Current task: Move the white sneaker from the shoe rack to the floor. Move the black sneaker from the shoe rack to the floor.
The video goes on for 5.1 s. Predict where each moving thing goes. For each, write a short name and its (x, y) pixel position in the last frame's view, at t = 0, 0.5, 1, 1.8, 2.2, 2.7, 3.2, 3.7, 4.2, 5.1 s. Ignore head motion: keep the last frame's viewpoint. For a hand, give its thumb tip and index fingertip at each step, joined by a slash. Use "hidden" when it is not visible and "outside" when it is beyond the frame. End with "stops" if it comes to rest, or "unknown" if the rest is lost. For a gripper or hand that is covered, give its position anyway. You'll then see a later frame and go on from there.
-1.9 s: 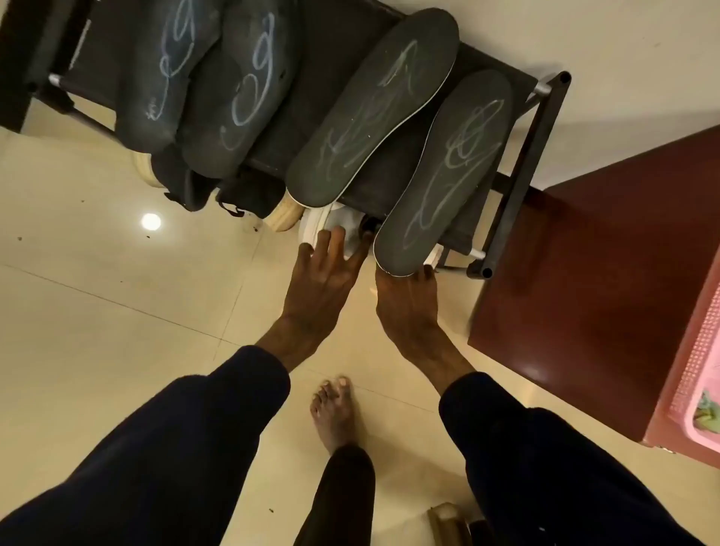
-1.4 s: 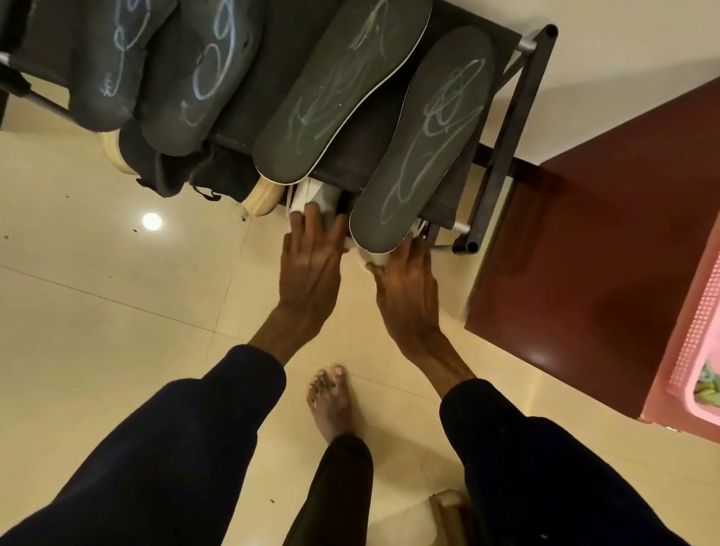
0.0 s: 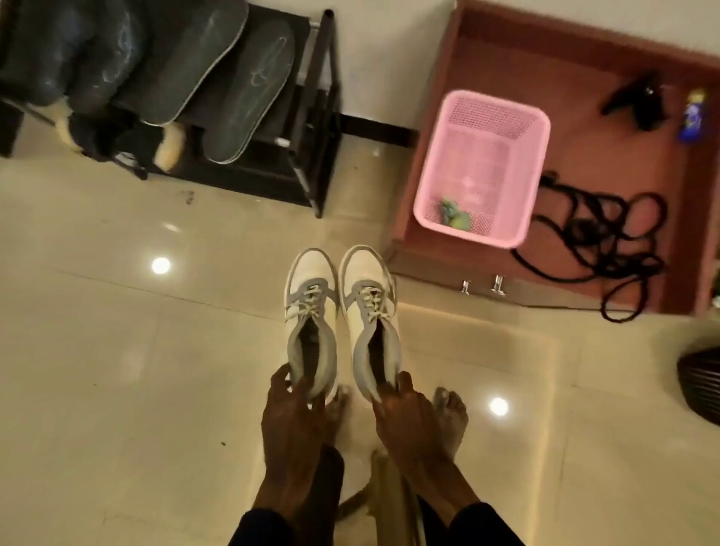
white and grey sneaker: (312, 315) (397, 365) (442, 358) (437, 368) (437, 350) stops
white and grey sneaker: (370, 315) (448, 377) (480, 370) (475, 378) (477, 371) stops
black sneaker: (150, 144) (150, 144) (150, 144) (150, 144) (150, 144) (150, 144) (150, 144) (150, 144) (150, 144) (167, 145)
left hand: (330, 396)/(309, 374) (396, 438)/(390, 423) (446, 425)/(439, 417) (444, 441)/(436, 437) (462, 455)/(454, 457) (470, 437)/(462, 435) (450, 429)/(443, 428) (221, 294)/(216, 292) (103, 199)/(97, 184) (106, 164)/(103, 158)
right hand: (378, 432)/(382, 412) (449, 490)/(455, 470) (486, 442)/(482, 432) (482, 453)/(482, 446) (509, 465)/(504, 454) (531, 445)/(525, 443) (517, 442)/(503, 426) (287, 300)/(283, 291) (157, 208)/(156, 189) (167, 173)/(176, 148)

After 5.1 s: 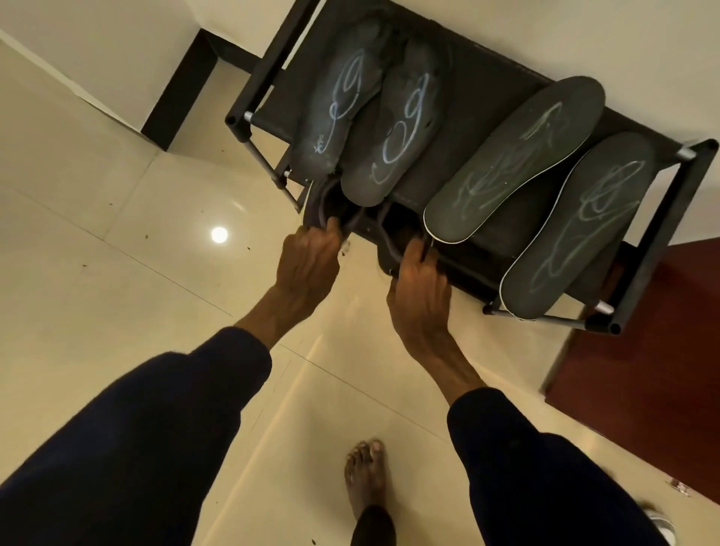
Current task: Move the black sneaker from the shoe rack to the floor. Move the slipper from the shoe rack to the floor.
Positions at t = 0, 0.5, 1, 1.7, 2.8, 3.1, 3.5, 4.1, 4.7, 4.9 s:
black sneaker: (331, 207) (363, 262) (427, 441) (491, 485) (483, 481) stops
black sneaker: (402, 234) (425, 284) (482, 462) (538, 520) (538, 513) stops
left hand: (327, 242)/(327, 234) (363, 321)/(350, 307) (420, 536)/(410, 518) outside outside outside outside (410, 472)/(405, 471) (424, 290)/(414, 292) (453, 235)/(447, 253)
right hand: (397, 272)/(417, 244) (406, 354)/(414, 362) outside outside outside outside outside (480, 474)/(468, 447) (520, 336)/(513, 344) (539, 323)/(533, 331)

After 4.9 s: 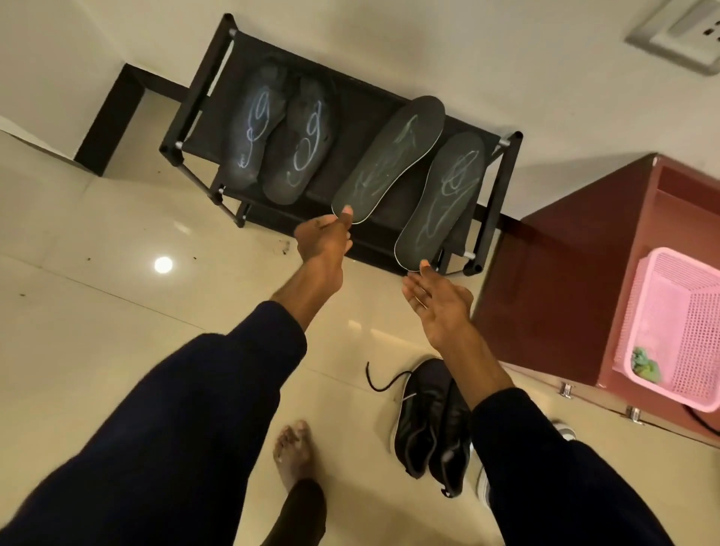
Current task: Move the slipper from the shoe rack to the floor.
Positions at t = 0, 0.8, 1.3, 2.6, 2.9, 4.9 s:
dark grey insole (slipper): (388, 159) (369, 232) (375, 351) (422, 483) (416, 488) (331, 426)
dark grey insole (slipper): (442, 203) (450, 248) (459, 356) (488, 500) (478, 492) (373, 421)
left hand: (350, 211)/(346, 224) (380, 322)/(368, 314) (404, 461)/(386, 442) outside outside (361, 524)/(362, 514)
right hand: (418, 266)/(417, 275) (451, 330)/(453, 332) (471, 439)/(479, 443) outside outside (406, 512)/(401, 511)

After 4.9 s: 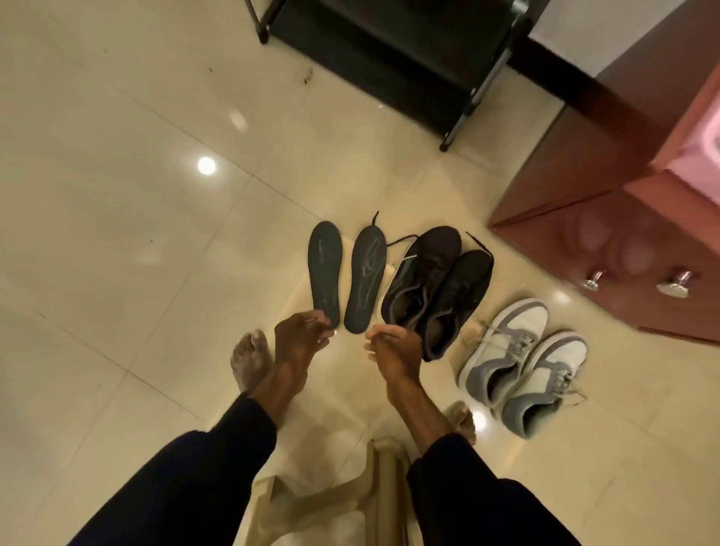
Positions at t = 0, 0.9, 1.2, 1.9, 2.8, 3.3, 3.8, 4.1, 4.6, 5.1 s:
torn black insole with blue scribble (slipper): outside outside outside outside (225, 242) (244, 260) (252, 262) stops
torn black insole with blue scribble (slipper): outside outside outside outside (281, 257) (288, 258) stops
left hand: (321, 322)/(326, 319) outside outside outside (221, 271)/(212, 258) (237, 289)/(229, 283) (230, 313)/(227, 307) (252, 364)/(254, 359) (272, 326)/(276, 322) (433, 244)/(449, 249)
right hand: (374, 336)/(369, 332) outside outside outside (270, 281)/(281, 278) (279, 301)/(290, 297) (282, 312)/(288, 306) (287, 320)/(290, 313) (317, 308)/(316, 300) (534, 271)/(513, 256)

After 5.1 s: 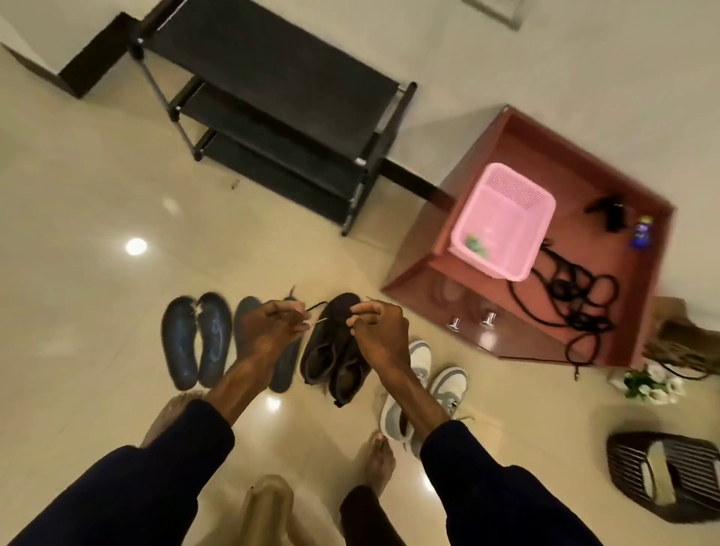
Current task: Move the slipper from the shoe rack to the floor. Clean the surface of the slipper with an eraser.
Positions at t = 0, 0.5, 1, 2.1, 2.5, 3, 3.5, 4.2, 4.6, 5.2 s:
dark grey insole (slipper): (246, 315) (246, 315) (246, 315) (246, 315) (246, 315) (246, 315) (246, 315) (246, 315) (246, 315) (251, 338)
small green eraser: (479, 249) (479, 249) (479, 249) (479, 249) (479, 249) (486, 248) (473, 238) (260, 319) (241, 342) (261, 344)
left hand: (304, 310)/(311, 313) (444, 292)/(441, 289) (536, 290)/(527, 286) (452, 312)/(445, 309) (448, 262)/(444, 258) (403, 263)/(396, 261) (347, 271)/(343, 268) (192, 345)/(192, 341) (225, 366)/(220, 369) (255, 365)/(243, 365)
right hand: (369, 322)/(354, 313) (498, 337)/(491, 322) (572, 322)/(565, 309) (510, 323)/(506, 313) (521, 257)/(510, 249) (480, 254)/(492, 246) (473, 242)/(467, 229) (254, 324)/(245, 314) (241, 343)/(232, 337) (263, 347)/(254, 338)

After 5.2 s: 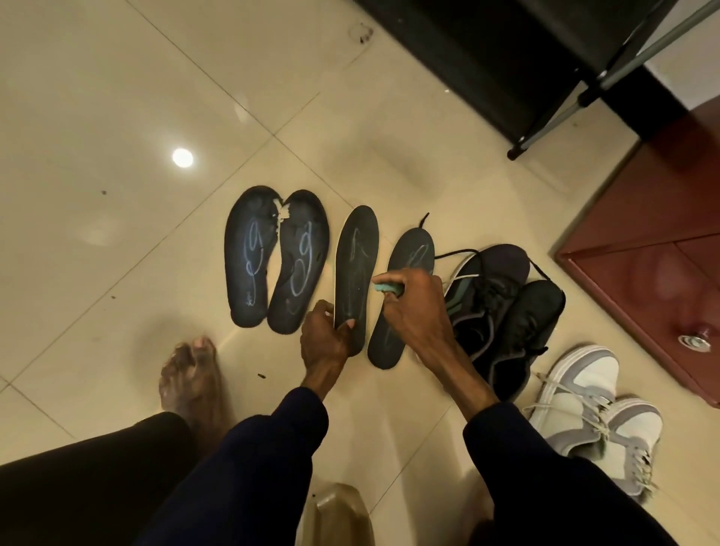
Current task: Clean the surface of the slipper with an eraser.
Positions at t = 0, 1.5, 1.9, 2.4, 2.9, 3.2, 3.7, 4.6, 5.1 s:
dark grey insole (slipper): (354, 276) (459, 123) (408, 149) (409, 163) (393, 185) (404, 184) (387, 201) (377, 169) (375, 171)
small green eraser: (388, 288) (462, 174) (420, 213) (373, 257) (408, 209) (347, 264) (374, 208) (382, 202) (387, 199)
left hand: (354, 319)/(336, 314) (404, 239)/(441, 195) (363, 164)/(423, 183) (340, 172)/(404, 205) (321, 175)/(389, 219) (326, 188)/(386, 233) (323, 188)/(390, 237) (284, 145)/(358, 203) (288, 165)/(367, 212)
right hand: (392, 294)/(378, 275) (482, 201)/(461, 147) (432, 222)/(416, 178) (404, 275)/(385, 241) (418, 223)/(411, 196) (375, 258)/(363, 233) (379, 229)/(370, 197) (324, 329)/(301, 303) (398, 196)/(387, 169)

